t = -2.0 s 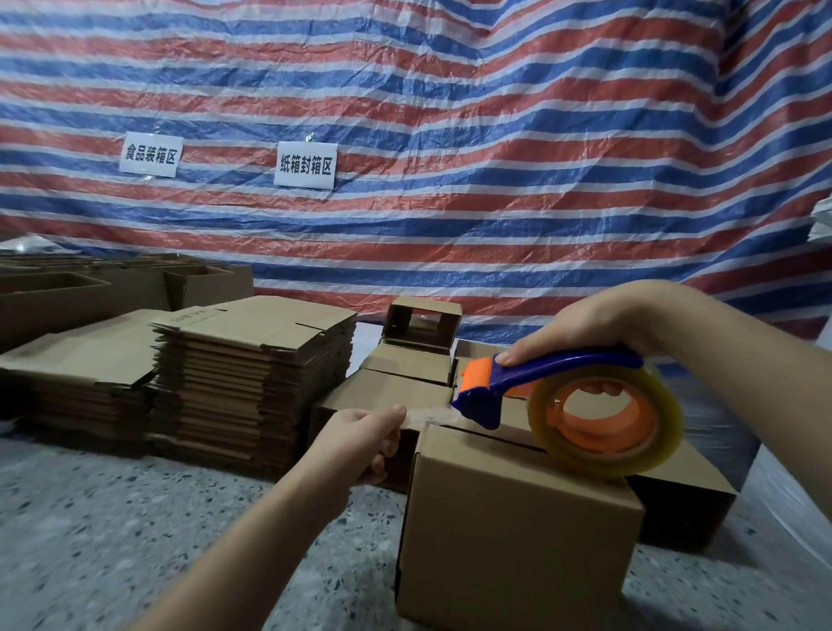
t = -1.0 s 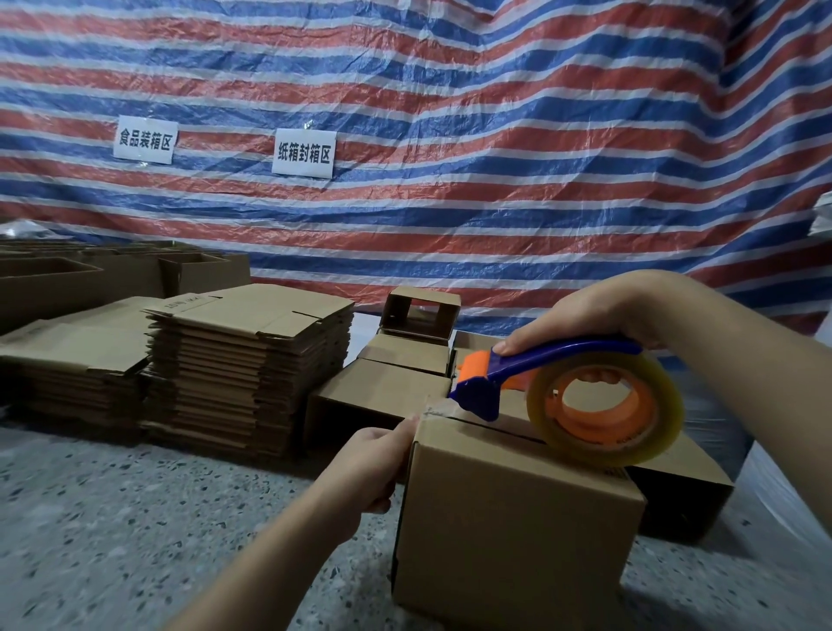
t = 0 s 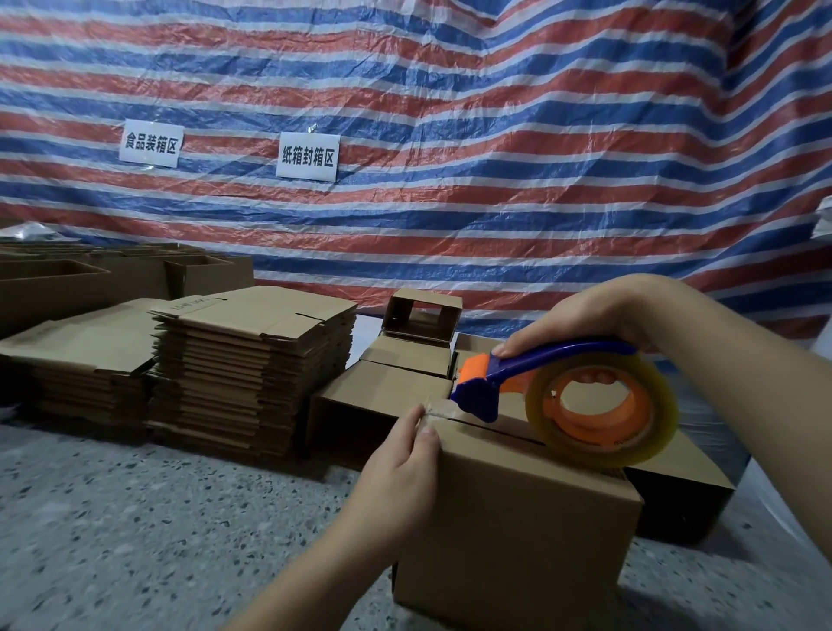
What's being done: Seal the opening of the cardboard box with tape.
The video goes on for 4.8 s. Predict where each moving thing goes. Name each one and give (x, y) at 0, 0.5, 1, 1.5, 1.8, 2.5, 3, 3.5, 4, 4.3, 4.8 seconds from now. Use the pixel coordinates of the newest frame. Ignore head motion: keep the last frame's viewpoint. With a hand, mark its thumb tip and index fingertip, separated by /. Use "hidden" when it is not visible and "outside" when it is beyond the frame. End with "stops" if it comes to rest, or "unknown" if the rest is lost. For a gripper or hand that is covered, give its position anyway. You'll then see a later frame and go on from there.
blue and orange tape dispenser: (572, 396) (578, 389) (643, 399) (807, 452) outside outside outside (753, 553) (821, 607) stops
left hand: (429, 414)/(424, 387) (465, 424)/(457, 386) (469, 425)/(464, 390) (488, 424)/(460, 429) (613, 503)/(553, 420) (629, 519)/(576, 415) (647, 523)/(606, 445) (652, 522)/(636, 448) (654, 522)/(636, 448) (654, 521)/(632, 450) (658, 525)/(617, 427)
right hand: (495, 357)/(531, 368) (491, 361)/(533, 370) (549, 368)/(598, 387) (622, 412)/(667, 432) (627, 411)/(667, 431) (677, 438)/(718, 469) (744, 436)/(781, 468) (635, 520)/(691, 532) (668, 454)/(680, 504) (635, 389)/(603, 405) (584, 466)/(562, 480)

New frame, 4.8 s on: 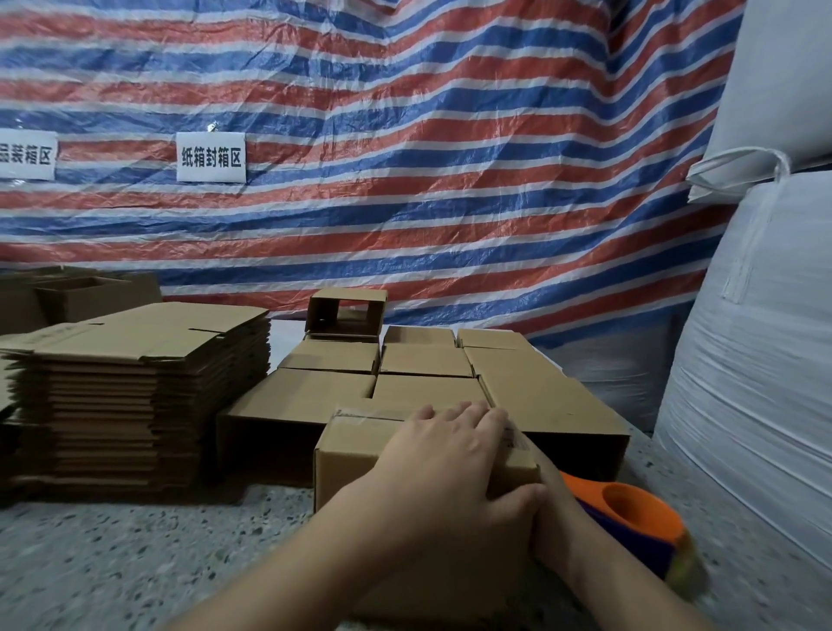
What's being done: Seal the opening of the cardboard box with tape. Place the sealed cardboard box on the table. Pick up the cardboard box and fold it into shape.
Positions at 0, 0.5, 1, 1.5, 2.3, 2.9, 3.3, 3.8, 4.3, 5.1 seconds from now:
brown cardboard box: (424, 513) (424, 508) (412, 502) (406, 535) (358, 284) (338, 327) stops
brown cardboard box: (138, 330) (138, 330) (138, 330) (138, 330) (138, 330) (138, 330) (138, 330) (138, 330) (137, 335) (344, 276)
left hand: (542, 484)/(509, 397) (349, 415)/(329, 366) (343, 393)/(355, 430) (327, 434)/(322, 476) (328, 251)/(320, 261) (301, 303)/(303, 310) (289, 266)/(283, 267) (229, 331)/(192, 331) (196, 360)/(194, 347) (249, 147)/(273, 165)
right hand: (492, 438)/(473, 456) (539, 412)/(509, 398) (490, 389)/(481, 438) (481, 428)/(492, 468) (421, 259)/(407, 275) (380, 310)/(370, 318) (400, 291)/(406, 308) (394, 304)/(400, 331) (393, 312)/(403, 351) (481, 156)/(468, 200)

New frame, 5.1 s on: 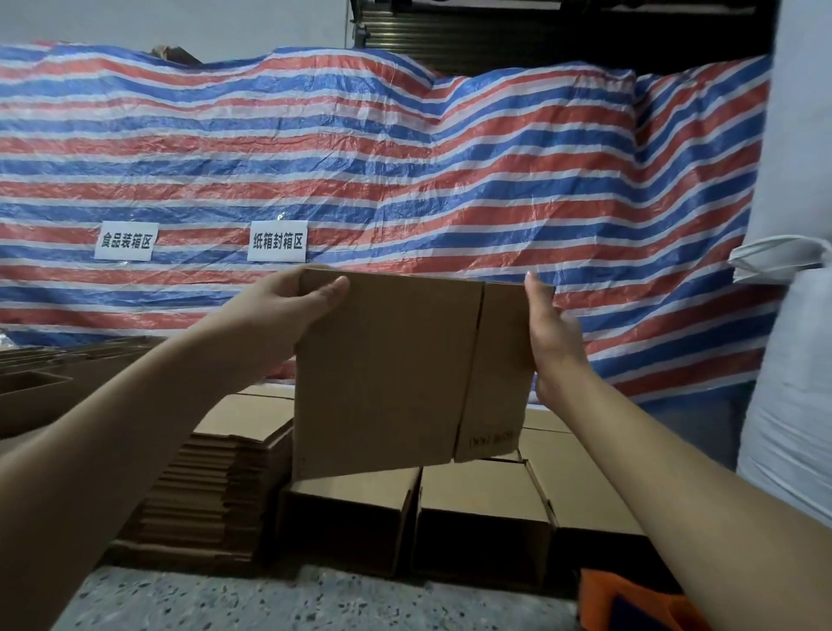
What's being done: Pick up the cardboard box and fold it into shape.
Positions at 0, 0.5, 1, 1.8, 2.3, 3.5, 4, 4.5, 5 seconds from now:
brown cardboard box: (410, 371) (466, 562) (466, 570) (485, 601) (491, 603) (491, 612) (489, 616) stops
left hand: (351, 279)/(363, 287) (400, 436)/(407, 461) (403, 447)/(422, 463) (387, 471)/(437, 506) (402, 483)/(442, 521) (407, 519)/(436, 509) (425, 518)/(418, 497) (423, 516)/(422, 465) (471, 507)/(487, 482)
right hand: (530, 271)/(517, 301) (557, 451)/(559, 477) (561, 450)/(561, 471) (593, 457)/(518, 480) (572, 502)/(542, 515) (574, 513)/(536, 549) (561, 500)/(521, 519) (560, 517)/(539, 514) (554, 512)/(543, 524)

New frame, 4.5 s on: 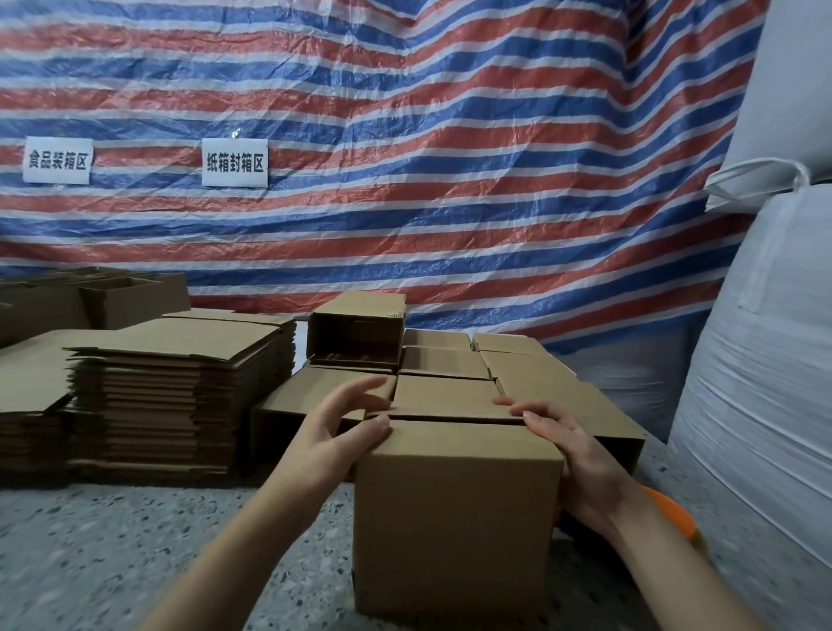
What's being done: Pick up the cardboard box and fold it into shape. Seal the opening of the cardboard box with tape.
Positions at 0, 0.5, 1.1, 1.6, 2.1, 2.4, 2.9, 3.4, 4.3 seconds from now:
blue and orange tape dispenser: (650, 520) (650, 520) (615, 528) (605, 434) (511, 354) (505, 358) (496, 356) (517, 373) (490, 378)
left hand: (391, 417)/(390, 371) (439, 408)/(455, 387) (498, 445)/(499, 411) (503, 443)/(500, 410) (500, 440)/(493, 434) (368, 318)/(414, 357) (405, 351)/(420, 359) (345, 361)/(357, 379) (356, 416)/(355, 458)
right hand: (524, 416)/(504, 415) (518, 411)/(508, 422) (560, 489)/(606, 487) (576, 416)/(608, 452) (479, 298)/(495, 342) (469, 304)/(485, 345) (461, 311)/(488, 353) (468, 327)/(476, 347) (422, 355)/(463, 358)

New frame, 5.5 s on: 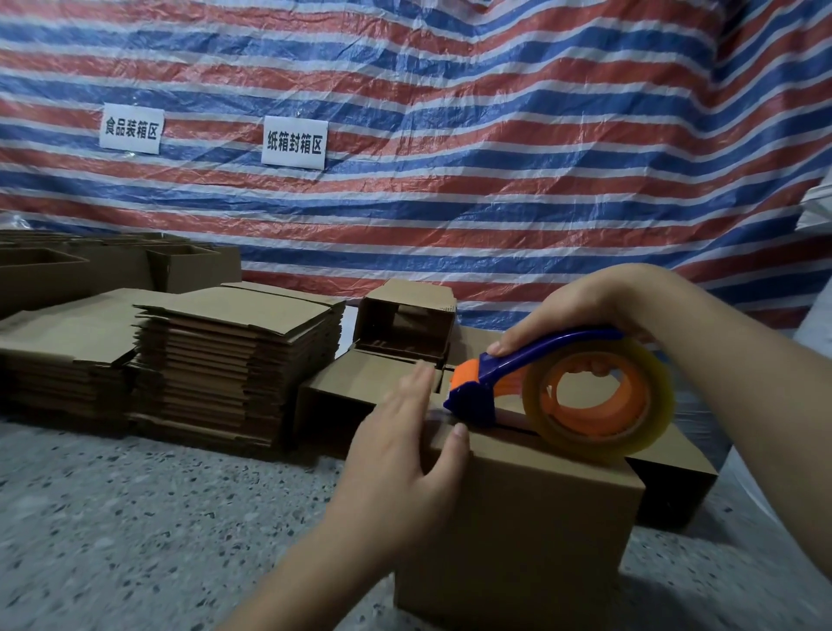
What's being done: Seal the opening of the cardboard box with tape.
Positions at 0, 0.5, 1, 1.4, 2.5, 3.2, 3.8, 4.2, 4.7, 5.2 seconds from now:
blue and orange tape dispenser: (569, 388) (584, 390) (704, 431) (716, 434) (791, 492) (683, 538) (743, 564) stops
brown cardboard box: (517, 514) (520, 516) (518, 518) (516, 519) (499, 517) (499, 521) (492, 520) (494, 518) (502, 515) (504, 504)
left hand: (471, 422)/(440, 350) (482, 432)/(464, 379) (505, 427)/(457, 427) (572, 484)/(518, 421) (654, 507)/(612, 442) (653, 506)/(644, 439) (650, 501)/(636, 445) (656, 504)/(630, 443) (682, 475)/(644, 410) (436, 395)/(436, 366)
right hand: (492, 354)/(532, 364) (515, 349)/(552, 371) (622, 396)/(646, 411) (640, 393)/(664, 418) (681, 469)/(731, 480) (615, 509)/(672, 548) (604, 438)/(570, 457) (615, 436)/(581, 444) (647, 438)/(594, 447) (630, 428)/(585, 482)

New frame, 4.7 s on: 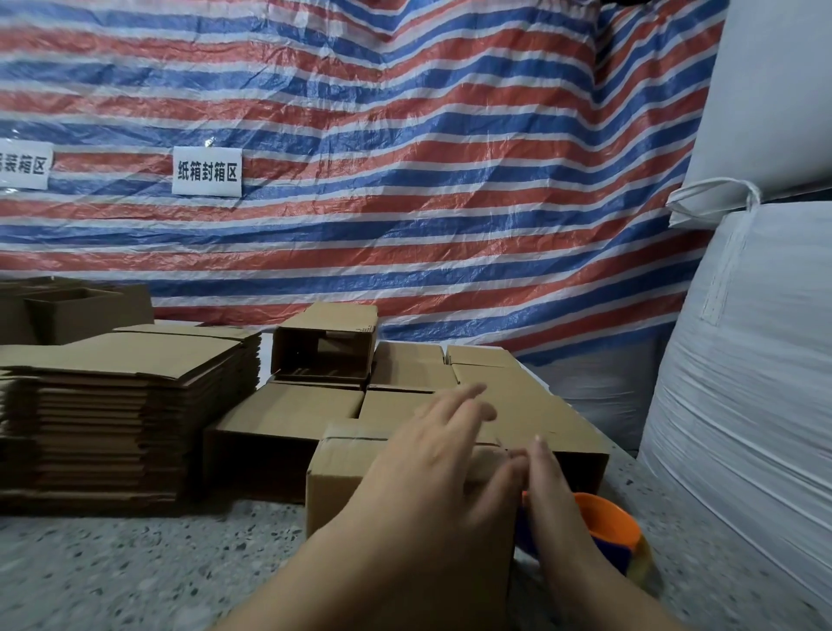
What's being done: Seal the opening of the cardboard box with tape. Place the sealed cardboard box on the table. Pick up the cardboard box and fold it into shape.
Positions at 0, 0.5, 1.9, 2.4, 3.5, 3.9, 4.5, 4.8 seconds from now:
brown cardboard box: (410, 527) (406, 517) (433, 284) (419, 300) (405, 326) stops
flattened brown cardboard box: (133, 350) (133, 350) (133, 350) (133, 350) (133, 350) (133, 350) (120, 358) (66, 363)
left hand: (528, 464)/(507, 409) (322, 422)/(325, 393) (394, 245)/(388, 235) (404, 277)/(391, 278) (350, 263)/(332, 286) (212, 337)/(193, 323) (208, 394)/(186, 373) (189, 381)/(192, 339)
right hand: (530, 431)/(493, 446) (501, 427)/(476, 481) (475, 263)/(462, 271) (450, 283)/(445, 287) (429, 288)/(424, 305) (406, 336)/(395, 363) (388, 346)/(379, 377) (386, 353)/(378, 381)

